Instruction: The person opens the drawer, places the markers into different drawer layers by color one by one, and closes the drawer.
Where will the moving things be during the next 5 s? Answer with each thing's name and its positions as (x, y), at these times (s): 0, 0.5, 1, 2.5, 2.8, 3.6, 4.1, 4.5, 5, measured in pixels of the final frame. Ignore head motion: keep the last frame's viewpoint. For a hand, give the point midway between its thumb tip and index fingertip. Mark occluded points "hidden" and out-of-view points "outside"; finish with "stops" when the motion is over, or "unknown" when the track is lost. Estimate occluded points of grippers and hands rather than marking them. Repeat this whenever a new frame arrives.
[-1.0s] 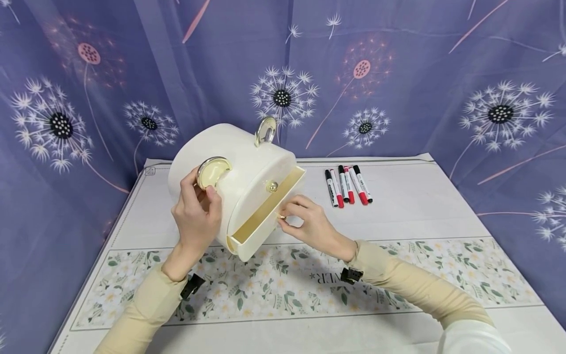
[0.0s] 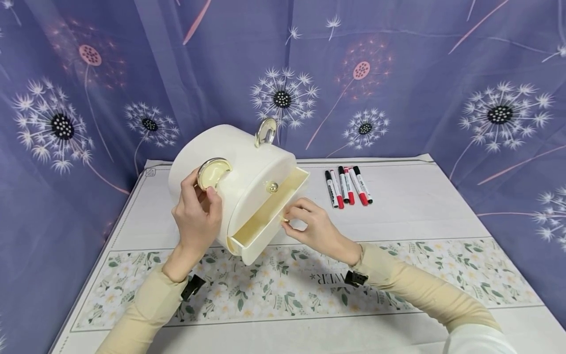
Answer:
right hand: (286, 222) (289, 224) (292, 225) (315, 215) (318, 203) (327, 197) stops

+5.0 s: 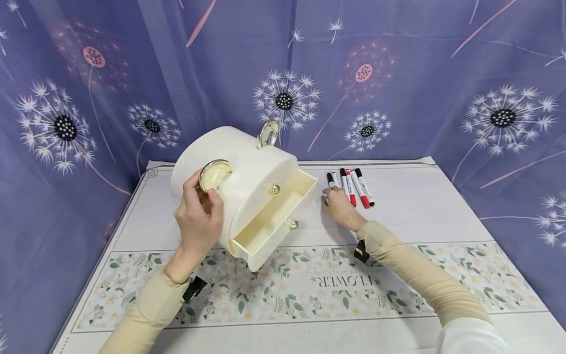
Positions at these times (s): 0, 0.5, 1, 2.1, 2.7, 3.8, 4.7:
black-capped white marker: (331, 183) (332, 185) (329, 188) (329, 182) (334, 177) (334, 171) (317, 179)
right hand: (328, 197) (335, 198) (337, 203) (339, 195) (345, 191) (346, 180) (338, 175)

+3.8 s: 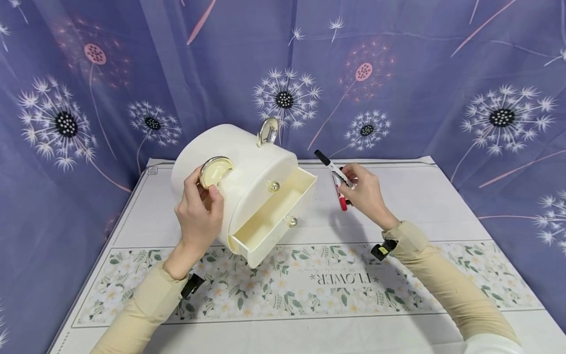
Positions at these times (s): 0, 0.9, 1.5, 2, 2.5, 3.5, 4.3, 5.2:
black-capped white marker: (333, 169) (317, 176) (300, 190) (281, 198) (279, 212) stops
right hand: (346, 178) (337, 173) (323, 176) (316, 186) (311, 188) (332, 176) (348, 176) (347, 190)

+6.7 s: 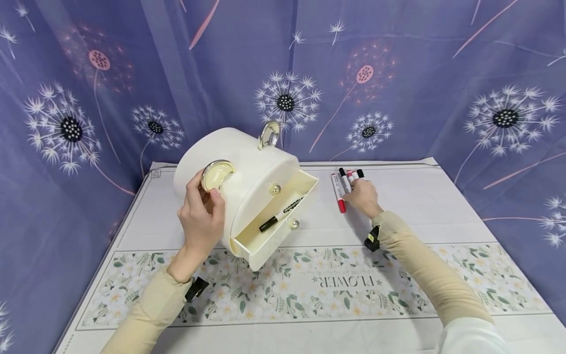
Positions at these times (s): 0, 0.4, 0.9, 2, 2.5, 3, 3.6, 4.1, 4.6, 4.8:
black-capped white marker: (346, 182) (345, 180) (343, 177) (343, 178) (342, 175) (343, 171) (343, 172) (340, 171) (336, 174) (334, 173)
right hand: (352, 196) (352, 188) (352, 186) (354, 188) (355, 185) (356, 182) (357, 180) (356, 178) (353, 175) (350, 175)

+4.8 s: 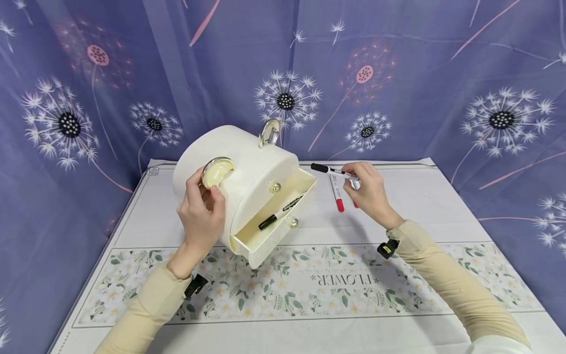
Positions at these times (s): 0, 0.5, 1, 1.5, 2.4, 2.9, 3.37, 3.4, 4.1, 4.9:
black-capped white marker: (334, 172) (320, 181) (305, 188) (290, 204) (282, 207) stops
left hand: (212, 177) (212, 177) (211, 177) (212, 177) (215, 171) (214, 162) (218, 163) stops
right hand: (349, 174) (340, 173) (330, 176) (314, 184) (316, 188) (350, 175) (364, 175) (364, 175) (369, 188) (374, 198)

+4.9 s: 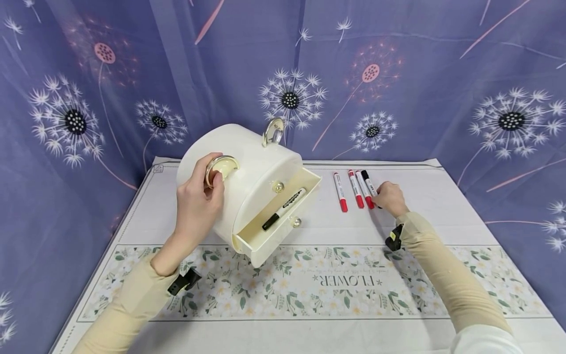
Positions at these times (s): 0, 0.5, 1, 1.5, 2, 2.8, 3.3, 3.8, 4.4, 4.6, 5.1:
black-capped white marker: (370, 185) (374, 185) (371, 182) (372, 179) (372, 178) (370, 178) (366, 177) (366, 175) (362, 174) stops
right hand: (379, 199) (381, 198) (378, 196) (379, 193) (381, 193) (382, 191) (380, 189) (379, 186) (377, 183) (376, 181) (374, 178)

